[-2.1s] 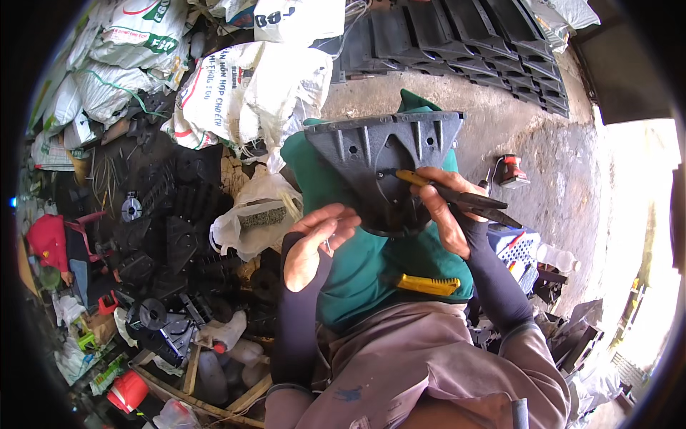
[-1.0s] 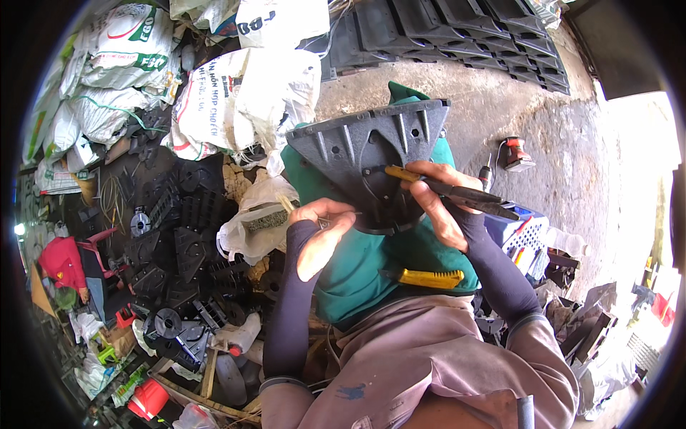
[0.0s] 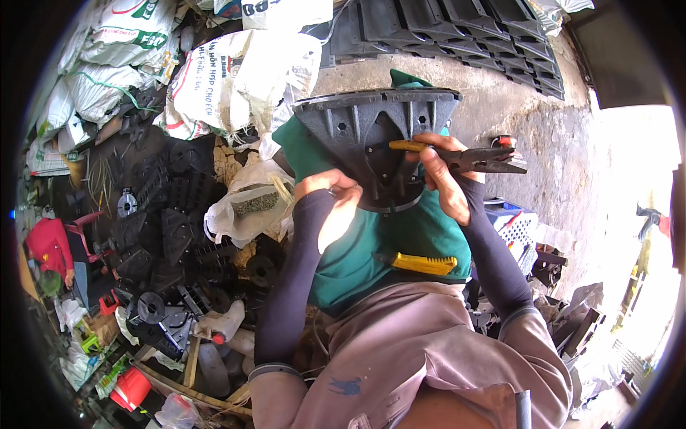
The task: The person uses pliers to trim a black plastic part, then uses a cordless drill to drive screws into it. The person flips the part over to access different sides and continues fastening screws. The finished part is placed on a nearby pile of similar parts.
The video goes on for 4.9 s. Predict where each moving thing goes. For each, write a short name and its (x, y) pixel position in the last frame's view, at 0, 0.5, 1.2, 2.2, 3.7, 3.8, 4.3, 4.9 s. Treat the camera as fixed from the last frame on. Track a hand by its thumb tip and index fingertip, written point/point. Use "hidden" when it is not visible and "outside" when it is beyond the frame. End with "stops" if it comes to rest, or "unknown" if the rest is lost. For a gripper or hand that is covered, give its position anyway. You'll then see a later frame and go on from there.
black triangular plastic part: (381, 145) (373, 144) (359, 141) (365, 143) (365, 146) (365, 144) (377, 138) (379, 134)
yellow-handled pliers: (461, 158) (443, 216) (403, 237) (417, 256) (469, 184) (464, 171) (462, 151) (457, 147)
left hand: (354, 189)/(351, 189) (363, 164)/(347, 198) (368, 161)/(352, 195) (366, 163)/(356, 192) (286, 186)/(302, 166) (287, 190)/(299, 169) (302, 178)/(319, 171) (332, 166)/(327, 159)
right hand: (425, 155)/(417, 139) (411, 219)/(405, 188) (383, 231)/(379, 205) (388, 236)/(386, 218) (434, 178)/(429, 159) (432, 164)/(426, 152) (435, 146)/(423, 145) (428, 144)/(420, 148)

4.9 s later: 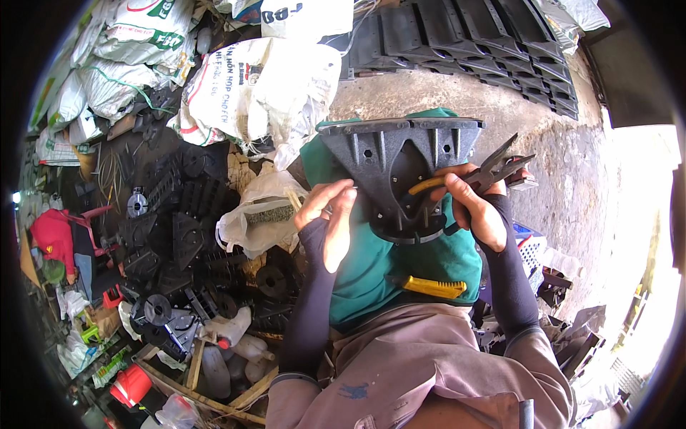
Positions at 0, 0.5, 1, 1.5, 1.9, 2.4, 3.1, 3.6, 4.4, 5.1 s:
black triangular plastic part: (404, 172) (397, 174) (385, 168) (383, 171) (386, 174) (386, 174) (399, 176) (398, 170) (395, 155) (385, 159)
yellow-handled pliers: (476, 180) (478, 192) (413, 226) (407, 239) (425, 276) (410, 282) (468, 184) (472, 147) (429, 201) (380, 212)
left hand: (351, 191)/(347, 183) (358, 193)/(352, 182) (351, 198)/(359, 182) (368, 197)/(358, 179) (307, 231)/(308, 221) (295, 204)/(302, 200) (326, 168)/(328, 167) (325, 164)/(322, 161) (338, 170)/(336, 159) (346, 172)/(340, 160)
right hand: (449, 177)/(439, 178) (446, 190)/(438, 179) (385, 228)/(384, 203) (384, 236)/(383, 213) (376, 232)/(379, 215) (374, 259)/(374, 240) (440, 186)/(432, 179) (457, 144)/(440, 145) (384, 209)/(381, 176) (356, 203)/(348, 182)

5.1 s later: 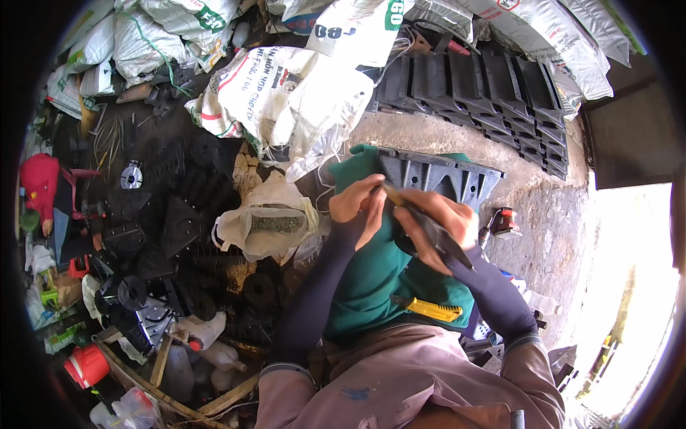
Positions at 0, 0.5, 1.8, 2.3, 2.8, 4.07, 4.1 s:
black triangular plastic part: (437, 184) (436, 187) (465, 190) (472, 184) (465, 186) (460, 191) (459, 190)
yellow-handled pliers: (429, 226) (427, 239) (538, 238) (541, 240) (544, 239) (532, 235) (532, 233)
left hand: (380, 193)/(378, 181) (315, 223)/(319, 206) (460, 192)/(460, 188) (466, 192)/(466, 188) (464, 196)/(468, 188) (459, 202)/(467, 192) (459, 202)/(467, 192)
right hand: (408, 216)/(407, 197) (399, 219)/(403, 197) (515, 233)/(504, 229) (515, 235)/(504, 227) (515, 230)/(510, 220) (503, 225)/(507, 210) (499, 223)/(504, 209)

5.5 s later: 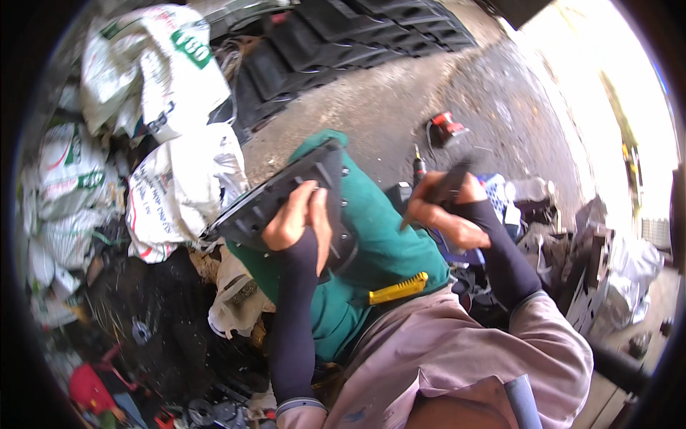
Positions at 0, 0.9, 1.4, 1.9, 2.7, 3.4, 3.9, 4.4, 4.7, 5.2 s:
black triangular plastic part: (295, 204) (313, 203) (291, 201) (290, 203) (281, 209) (284, 206) (281, 209) (280, 223) stops
yellow-handled pliers: (442, 191) (412, 294) stops
cordless drill: (417, 176) (417, 176) (420, 188) (461, 154) (404, 198) (354, 223) (356, 223) (361, 203) (415, 198) (389, 246)
small metal screws: hidden hidden hidden hidden hidden hidden hidden hidden (242, 274) (269, 277)
left hand: (320, 192)/(311, 185) (314, 193)/(297, 178) (323, 198)/(313, 191) (328, 191)/(319, 183) (328, 187)/(325, 178) (330, 192)/(327, 183) (330, 188)/(322, 178) (249, 288)/(244, 268) (244, 290)/(241, 271) (251, 282)/(266, 269)
right hand: (416, 213)/(418, 212) (437, 220)/(434, 206) (403, 203)/(411, 196) (461, 191)/(454, 172) (452, 221)/(433, 186) (441, 234)/(402, 175) (441, 238)/(408, 176) (431, 212)/(399, 170) (469, 220)/(461, 152) (423, 221)/(410, 224)

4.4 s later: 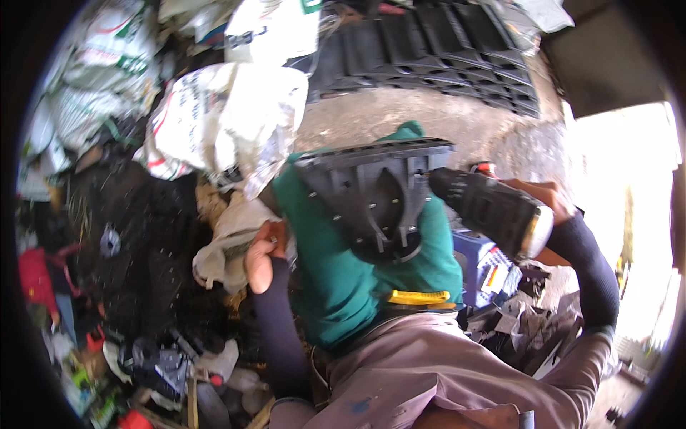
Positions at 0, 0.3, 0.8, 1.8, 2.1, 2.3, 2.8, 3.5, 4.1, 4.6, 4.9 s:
black triangular plastic part: (377, 193) (377, 193) (377, 193) (377, 193) (377, 185) (380, 179) (377, 196) (378, 189) stops
cordless drill: (495, 209) (524, 218) (460, 250) (490, 234) (480, 246) (458, 233) (442, 222) (432, 248) (438, 252) (435, 250) (426, 252)
small metal screws: hidden (277, 227) (340, 242) hidden hidden hidden hidden hidden hidden hidden hidden
left hand: (270, 244)/(269, 222) (272, 245)/(276, 224) (320, 240)/(338, 233) (350, 191)/(369, 215) (339, 184)/(368, 209) (345, 180)/(383, 194) (333, 184)/(316, 178) (339, 178)/(327, 175) (343, 177)/(331, 173) (345, 182)/(331, 175) (339, 180)/(326, 176)
right hand: (506, 240)/(497, 197) (527, 257)/(542, 204) (478, 246)/(457, 245) (504, 271)/(499, 223) (485, 285)/(476, 223) (466, 272)/(450, 198) (453, 261)/(434, 198) (449, 274)/(426, 204) (461, 263)/(433, 209) (454, 256)/(433, 209) (454, 246)/(428, 213)

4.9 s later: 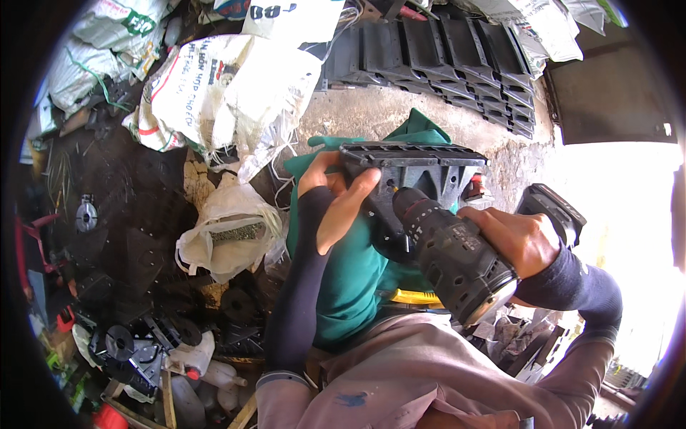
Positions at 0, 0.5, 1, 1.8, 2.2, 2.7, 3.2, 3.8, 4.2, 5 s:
black triangular plastic part: (405, 186) (411, 201) (430, 199) (430, 199) (430, 199) (435, 195) (435, 195) (461, 188) (461, 185) (392, 210)
cordless drill: (457, 253) (507, 245) (487, 216) (481, 211) (481, 210) (479, 211) (481, 211) (468, 245) (465, 257) (462, 280)
left hand: (371, 173)/(353, 167) (442, 236)/(401, 236) (340, 217)/(343, 195) (341, 234)/(352, 225) (399, 218)/(396, 212) (419, 200)/(417, 194) (428, 199)/(425, 198) (484, 211)/(477, 143) (486, 214)/(482, 150) (353, 243)/(365, 225)
right hand: (485, 249)/(467, 217) (491, 276)/(487, 233) (495, 231)/(465, 216) (491, 224)/(459, 208) (492, 224)/(461, 208) (489, 221)/(458, 207) (489, 221)/(456, 207) (487, 212)/(471, 222) (489, 212)/(470, 219) (471, 295)/(473, 273)

